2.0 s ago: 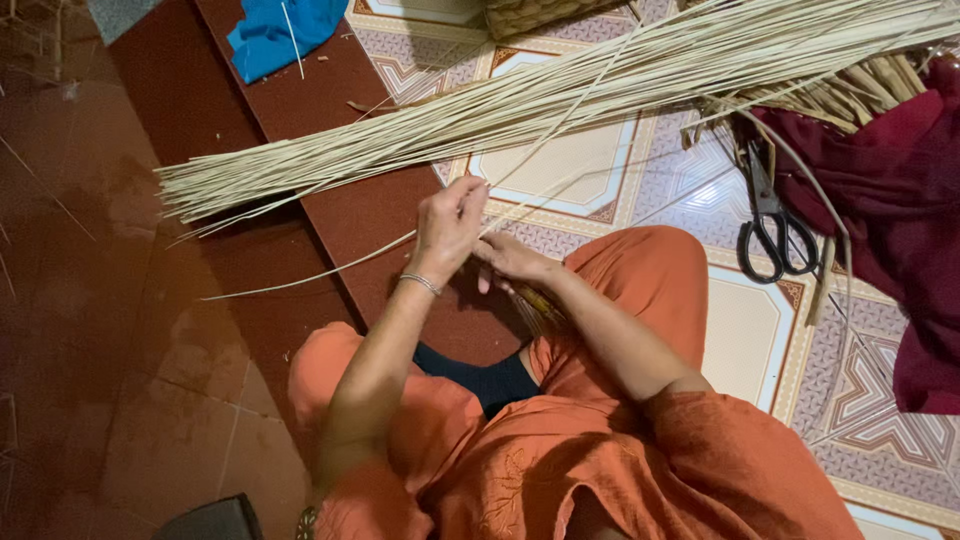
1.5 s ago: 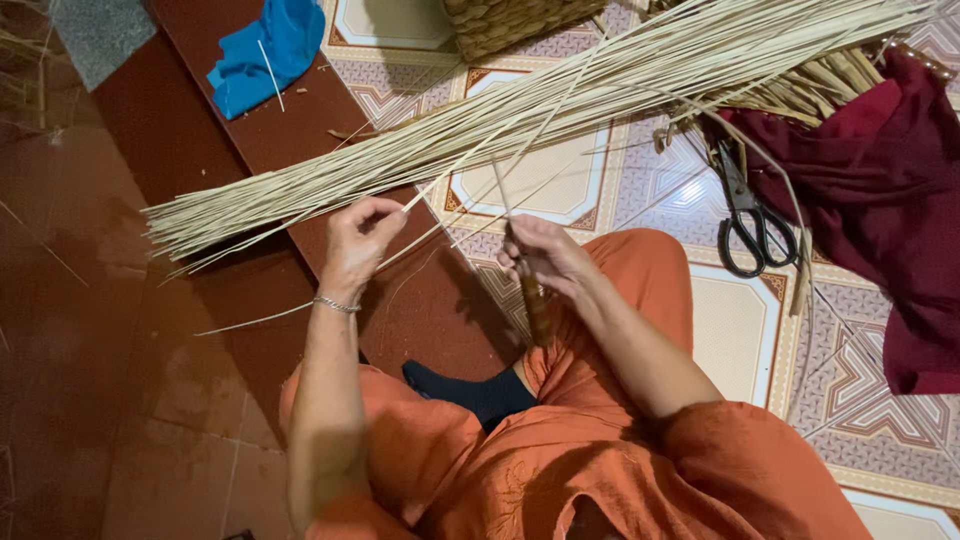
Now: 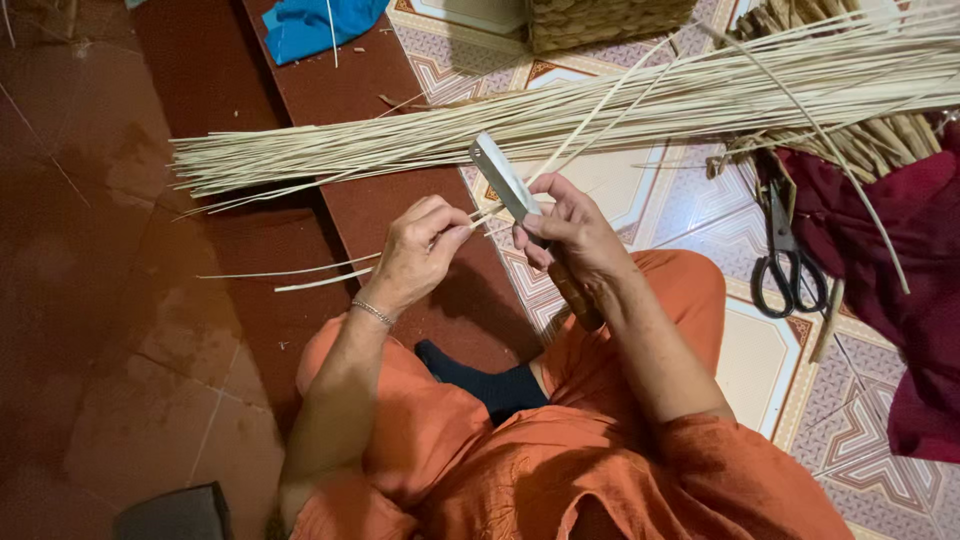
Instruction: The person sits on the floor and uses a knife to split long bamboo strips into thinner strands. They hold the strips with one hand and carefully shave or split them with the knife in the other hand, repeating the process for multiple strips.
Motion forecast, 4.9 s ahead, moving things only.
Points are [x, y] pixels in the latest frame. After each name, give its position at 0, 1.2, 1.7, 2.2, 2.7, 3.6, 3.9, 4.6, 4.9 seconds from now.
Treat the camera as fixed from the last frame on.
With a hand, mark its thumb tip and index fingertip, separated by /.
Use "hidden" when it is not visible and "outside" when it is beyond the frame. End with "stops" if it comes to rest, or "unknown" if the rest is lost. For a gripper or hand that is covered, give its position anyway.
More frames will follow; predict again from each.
knife with wooden handle: [535, 228] [514, 232] [505, 223] [516, 206] [489, 241] [530, 203] [504, 238] [579, 196] [593, 192]
long thin bamboo strip: [518, 195] [499, 202] [472, 216] [447, 228] [439, 236] [421, 250] [452, 239] [410, 266] [384, 277]
left hand: [464, 229]/[465, 228] [462, 220]/[463, 218] [394, 272]/[404, 270] [343, 311]/[351, 308] [408, 258]/[412, 248] [366, 290]/[372, 272] [449, 247]/[451, 240] [362, 297]/[361, 294] [344, 293]/[346, 288]
right hand: [526, 217]/[524, 194] [501, 221]/[505, 198] [500, 218]/[503, 191] [508, 194]/[513, 173] [479, 232]/[483, 215] [526, 193]/[537, 171] [497, 231]/[503, 209] [580, 184]/[592, 163] [593, 178]/[606, 162]

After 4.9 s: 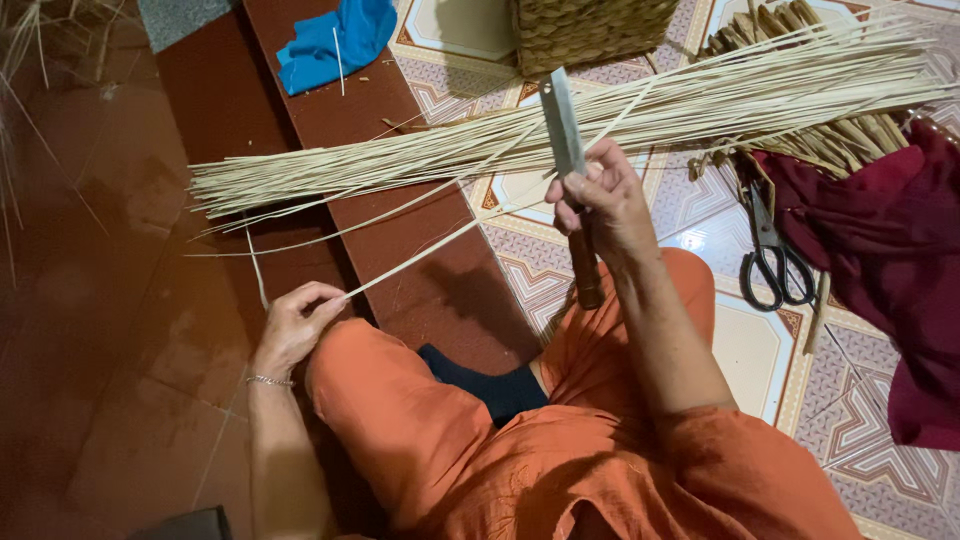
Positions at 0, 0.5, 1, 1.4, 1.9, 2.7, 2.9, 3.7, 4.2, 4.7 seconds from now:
knife with wooden handle: [574, 189] [545, 217] [626, 194] [641, 198] [614, 204] [678, 202] [627, 206] [577, 205] [584, 220] [584, 220]
long thin bamboo strip: [382, 278] [450, 239] [437, 173] [474, 157] [473, 136] [519, 191] [471, 160] [353, 200] [309, 237] [430, 118]
long thin bamboo strip: [435, 191] [435, 191] [435, 191] [435, 191] [491, 114] [578, 157] [561, 115] [400, 180] [341, 216] [512, 83]
long thin bamboo strip: hidden hidden hidden hidden hidden hidden hidden hidden [758, 146] [546, 198]
left hand: [344, 299]/[345, 294] [444, 247]/[453, 241] [449, 170]/[448, 178] [492, 137]/[490, 138] [492, 114]/[491, 106] [540, 198]/[535, 204] [494, 167]/[491, 160] [371, 233]/[366, 225] [328, 273]/[315, 272] [447, 165]/[462, 173]
right hand: [573, 176]/[585, 161] [536, 199]/[542, 187] [637, 168]/[637, 161] [656, 170]/[652, 161] [626, 177]/[628, 164] [707, 173]/[697, 176] [654, 178]/[646, 175] [583, 180]/[613, 161] [750, 133]/[747, 121] [534, 200]/[529, 192]

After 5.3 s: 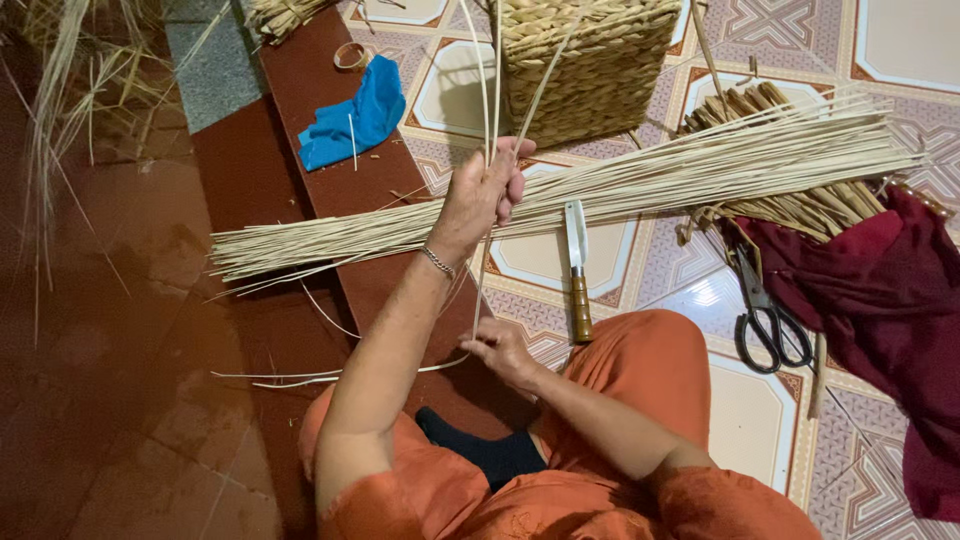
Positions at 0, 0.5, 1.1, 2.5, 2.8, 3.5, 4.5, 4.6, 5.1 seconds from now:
long thin bamboo strip: [489, 162] [505, 186] [545, 246] [594, 22] outside outside outside outside hidden
long thin bamboo strip: [495, 150] [515, 167] hidden hidden hidden hidden hidden hidden hidden
long thin bamboo strip: [489, 240] [531, 184] hidden hidden hidden hidden hidden hidden hidden
left hand: [508, 149]/[530, 152] [517, 199]/[527, 192] [546, 255]/[534, 272] outside/[325, 6] [423, 0]/outside [490, 152]/[487, 143] [475, 192]/[474, 181] [471, 189]/[471, 184] [467, 165]/[466, 174]
right hand: [464, 348]/[464, 342] [565, 234]/[556, 207] [573, 220]/[553, 223] [779, 95]/[764, 95] outside outside outside outside [670, 89]/[665, 98]

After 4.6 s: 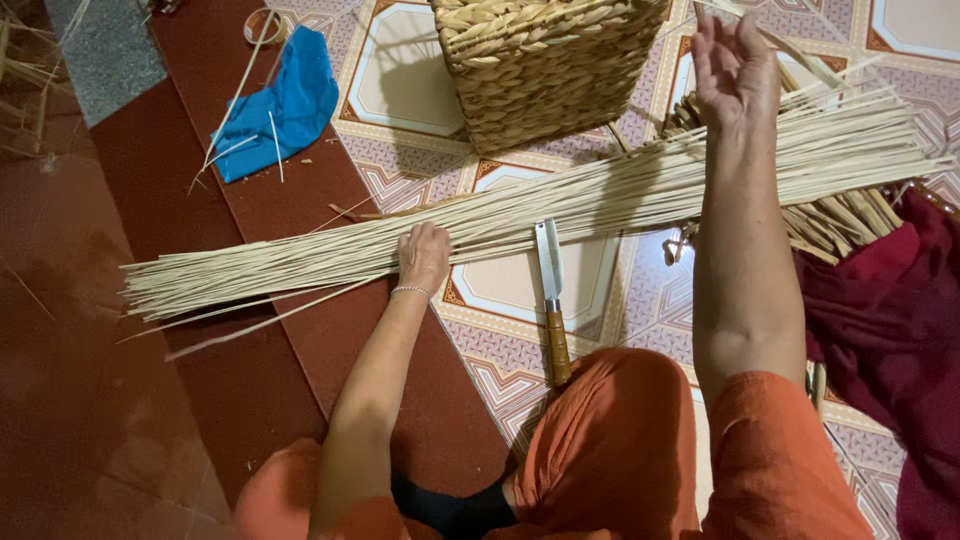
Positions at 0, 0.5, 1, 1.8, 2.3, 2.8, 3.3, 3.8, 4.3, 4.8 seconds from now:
knife with wooden handle: [552, 303] [552, 303] [552, 303] [555, 284] [537, 327] [499, 382] [510, 385] [549, 372] [543, 375] [522, 387]
long thin bamboo strip: hidden [383, 268] [390, 352] [316, 387] [327, 396] [398, 443] [406, 455] [427, 452] [420, 457] [424, 461]
left hand: [447, 245]/[446, 239] [438, 239]/[438, 248] [334, 363]/[329, 358] [307, 395]/[312, 393] [323, 401]/[325, 399] [378, 445]/[376, 441] [386, 459]/[386, 455] [366, 464]/[367, 461] [368, 468]/[370, 458] [383, 465]/[386, 461]
right hand: [753, 14]/[727, 25] [688, 169]/[681, 176] [634, 269]/[624, 257] [541, 302]/[564, 290] [500, 394]/[508, 381] [441, 472]/[448, 424] [453, 480]/[459, 444] [510, 473]/[518, 438] [493, 479]/[506, 442] [474, 495]/[484, 458]

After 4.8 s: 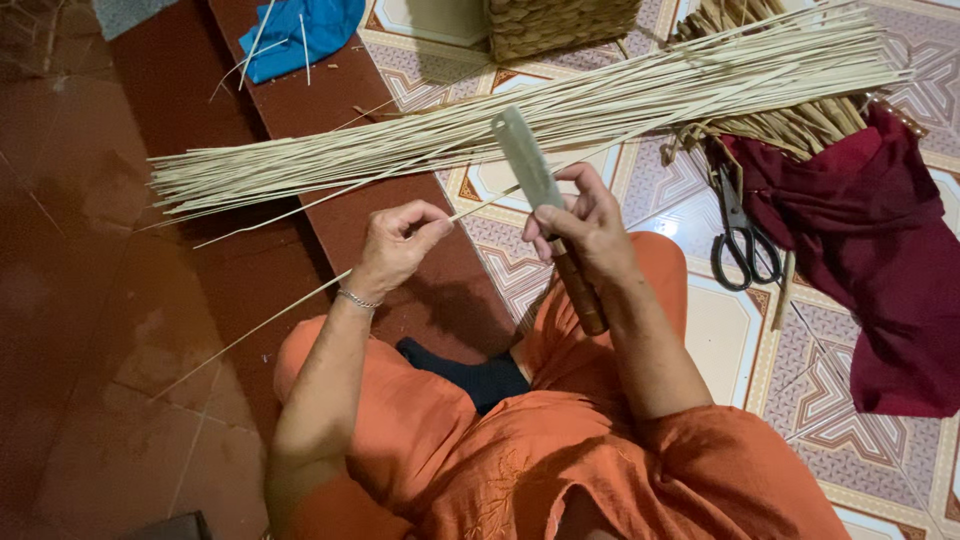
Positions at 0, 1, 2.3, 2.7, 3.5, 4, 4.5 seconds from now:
knife with wooden handle: [550, 220] [682, 190] [732, 162] [528, 244] [604, 208] [578, 223] [597, 211]
long thin bamboo strip: [487, 202] [469, 209] [460, 189] [513, 200] [544, 187] stops
left hand: [445, 225]/[446, 224] [393, 239]/[396, 238] [412, 211]/[414, 210] [482, 209]/[480, 206] [451, 224]/[450, 221] [454, 227]/[458, 216] [447, 226]/[451, 223]
right hand: [539, 206]/[546, 182] [679, 173]/[690, 143] [726, 142]/[728, 119] [523, 227]/[515, 199] [602, 195]/[604, 169] [568, 209]/[573, 184] [589, 197]/[591, 174]

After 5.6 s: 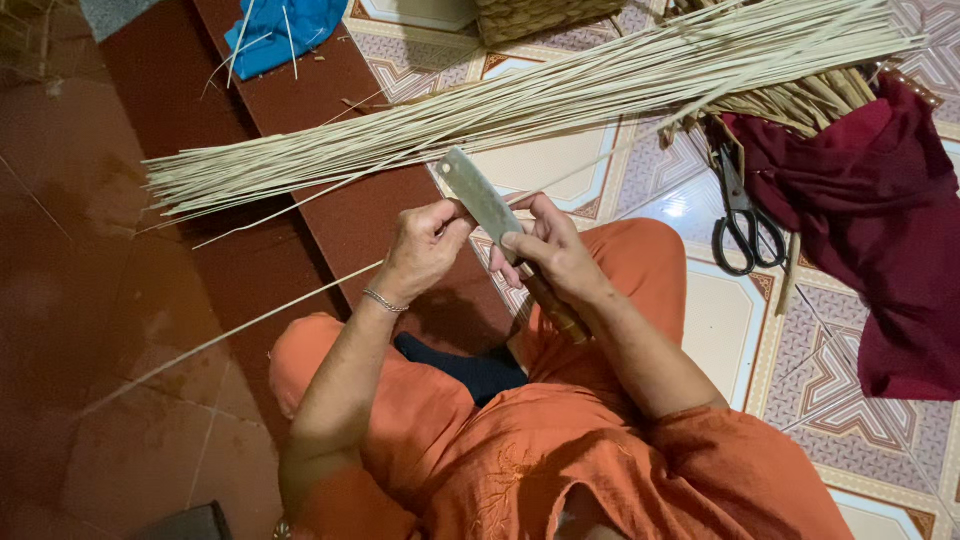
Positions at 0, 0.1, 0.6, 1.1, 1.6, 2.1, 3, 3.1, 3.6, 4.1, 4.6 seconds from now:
knife with wooden handle: [516, 247] [515, 247] [587, 205] [520, 249] [576, 214] [620, 192] [671, 175] [646, 190] [616, 193] [606, 214] [597, 222]
long thin bamboo strip: [502, 207] [500, 208] [502, 206] [505, 214] [489, 211] [444, 222] [429, 222] [432, 218] [522, 178] [301, 213] [428, 132]
left hand: [467, 219]/[473, 215] [469, 219]/[474, 215] [452, 226]/[454, 222] [476, 230]/[482, 222] [446, 233]/[449, 229] [417, 238]/[421, 230] [415, 231]/[417, 229] [420, 224]/[419, 221] [471, 253]/[475, 244] [355, 204]/[374, 196] [408, 154]/[421, 149]
right hand: [508, 236]/[502, 210] [509, 236]/[504, 212] [590, 193]/[592, 171] [519, 237]/[518, 213] [575, 202]/[578, 176] [611, 186]/[622, 158] [661, 164]/[672, 121] [644, 177]/[649, 125] [620, 177]/[616, 142] [607, 195]/[596, 157] [595, 202]/[576, 162]

